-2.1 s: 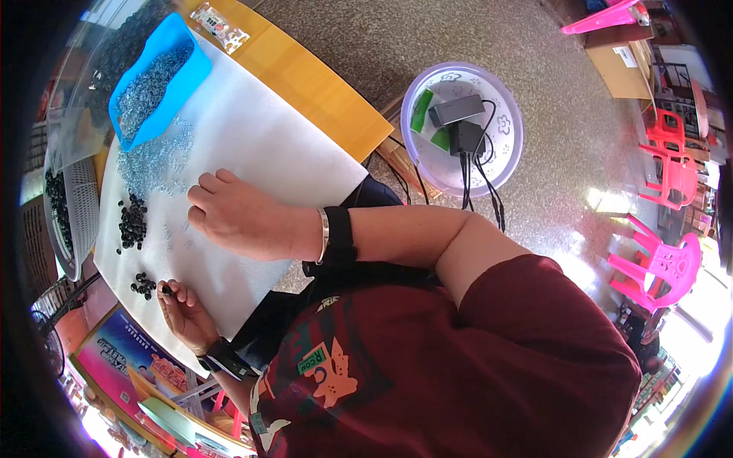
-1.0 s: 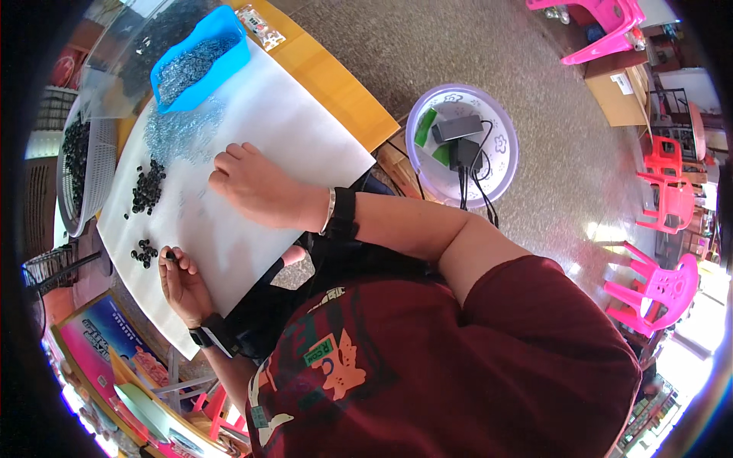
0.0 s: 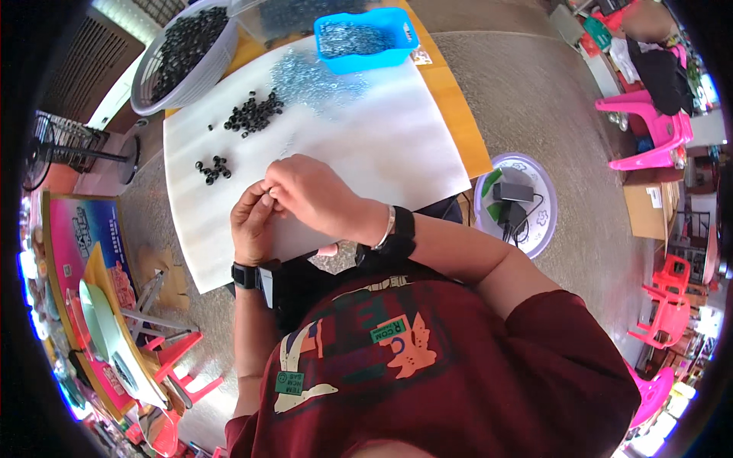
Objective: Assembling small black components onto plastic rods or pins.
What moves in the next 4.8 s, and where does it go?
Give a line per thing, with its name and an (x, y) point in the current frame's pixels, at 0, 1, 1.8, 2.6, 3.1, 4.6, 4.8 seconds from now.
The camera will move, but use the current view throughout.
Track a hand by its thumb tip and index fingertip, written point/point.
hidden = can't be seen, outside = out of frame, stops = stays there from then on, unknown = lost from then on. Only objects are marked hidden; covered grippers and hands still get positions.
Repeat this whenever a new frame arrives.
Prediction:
left hand: (267, 197)/(273, 182) (254, 187)/(259, 173) (255, 184)/(260, 169) (257, 185)/(265, 172) (261, 189)/(266, 174) (254, 189)/(262, 175) (253, 188)/(263, 175)
right hand: (276, 191)/(278, 185) (260, 147)/(266, 148) (261, 163)/(256, 163) (273, 172)/(265, 170) (272, 186)/(261, 181) (269, 195)/(273, 191) (270, 194)/(274, 189)

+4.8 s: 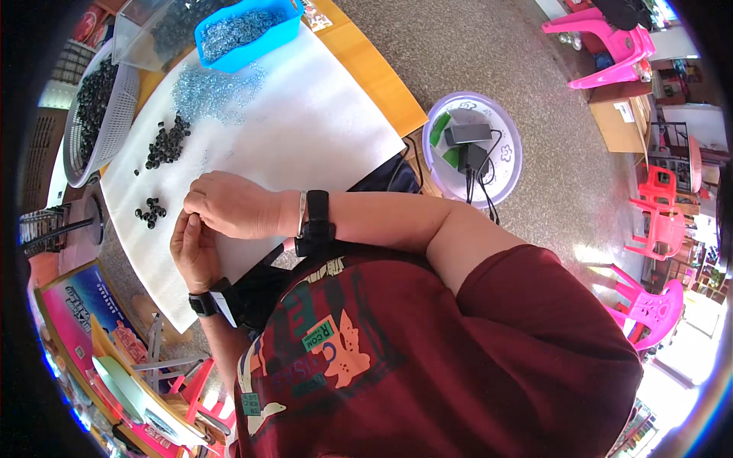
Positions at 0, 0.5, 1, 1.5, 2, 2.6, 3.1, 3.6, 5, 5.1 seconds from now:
left hand: (189, 218)/(195, 200) (188, 218)/(195, 201) (193, 215)/(197, 194) (197, 214)/(200, 197) (202, 212)/(206, 194) (203, 210)/(206, 191) (201, 211)/(204, 193) (166, 221)/(176, 200) (200, 215)/(196, 199) (198, 215)/(194, 201)
right hand: (201, 221)/(202, 215) (202, 223)/(199, 218) (208, 206)/(201, 198) (179, 91)/(183, 88) (167, 80)/(165, 75) (174, 149)/(171, 148) (168, 153)/(176, 148) (175, 207)/(179, 196) (206, 205)/(200, 202) (209, 196)/(204, 192)

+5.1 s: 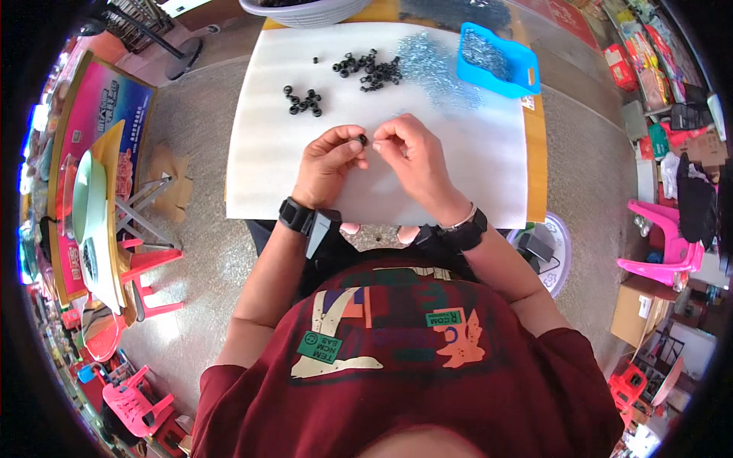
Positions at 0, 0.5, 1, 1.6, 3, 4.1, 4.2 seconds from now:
small black plastic insert: hidden hidden hidden hidden (368, 86) (366, 130) (367, 130)
right hand: (386, 142)/(387, 136) (427, 130)/(425, 127) (383, 134)/(380, 128) (379, 143)/(369, 125) (375, 83)/(377, 82) (373, 132)/(372, 126) (374, 133)/(372, 126)

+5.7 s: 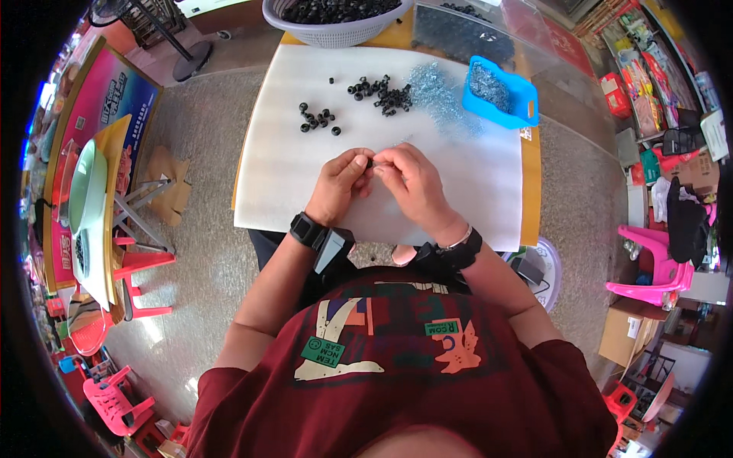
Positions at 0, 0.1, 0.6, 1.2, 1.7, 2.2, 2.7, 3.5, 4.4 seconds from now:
black round plastic housing: (370, 163) (371, 164) (368, 162) (388, 154) hidden hidden hidden hidden hidden
left hand: (361, 154)/(376, 158) (362, 154)/(378, 158) (358, 154)/(370, 157) (369, 163)/(378, 144) (364, 159)/(376, 151) (368, 160)/(380, 151) (358, 153)/(369, 145) (358, 157)/(366, 149) (364, 161)/(373, 151)
right hand: (382, 170)/(384, 162) (381, 170)/(382, 161) (385, 171)/(383, 167) (396, 154)/(395, 145) (440, 63)/(440, 54) (396, 106)/(397, 101) (378, 154)/(375, 147) (426, 149)/(429, 146) (387, 154)/(385, 151)

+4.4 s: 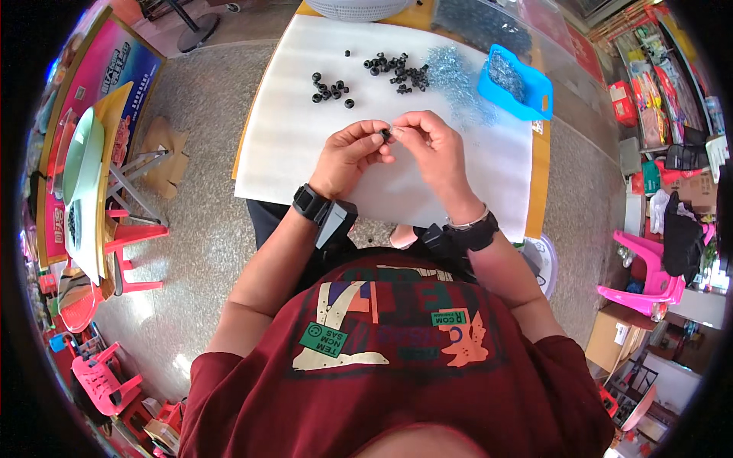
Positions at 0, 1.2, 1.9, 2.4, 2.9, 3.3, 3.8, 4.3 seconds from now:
black round plastic housing: (385, 134) (385, 133) (388, 136) (392, 145) (392, 143) (394, 147) (396, 152) hidden
small black plastic insert: hidden (404, 103) (392, 136) hidden hidden hidden hidden hidden
left hand: (376, 137)/(386, 127) (378, 135)/(387, 127) (379, 137)/(391, 129) (384, 142)/(396, 135) (384, 142)/(398, 136) (388, 145)/(398, 138) (391, 149)/(400, 144) (393, 154)/(401, 151)
right hand: (402, 131)/(400, 127) (411, 107)/(411, 102) (402, 137)/(398, 129) (405, 148)/(402, 141) (407, 145)/(403, 138) (406, 147)/(403, 142) (406, 155)/(407, 149) (405, 158)/(408, 151)

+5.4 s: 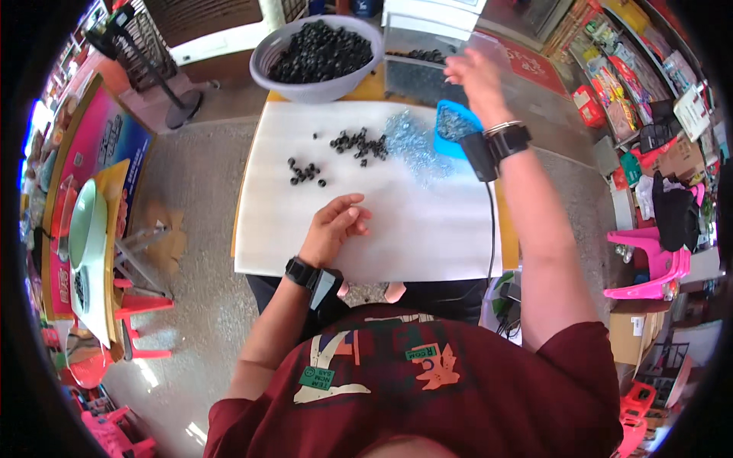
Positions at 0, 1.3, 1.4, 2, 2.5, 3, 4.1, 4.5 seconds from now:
black round plastic housing: hidden (357, 192) (354, 202) (357, 206) (350, 205) (354, 207) stops
left hand: (353, 210)/(361, 199) (340, 202)/(348, 193) (340, 203)/(348, 195) (348, 208)/(357, 200) (342, 207)/(352, 199) (347, 210)/(355, 200) stops
right hand: (452, 57)/(455, 50) (363, 196)/(359, 189) (363, 203)/(358, 195) (366, 211)/(365, 206) (407, 191)/(407, 188) (393, 182)/(389, 179) (371, 199)/(374, 198) (365, 163)/(361, 160)

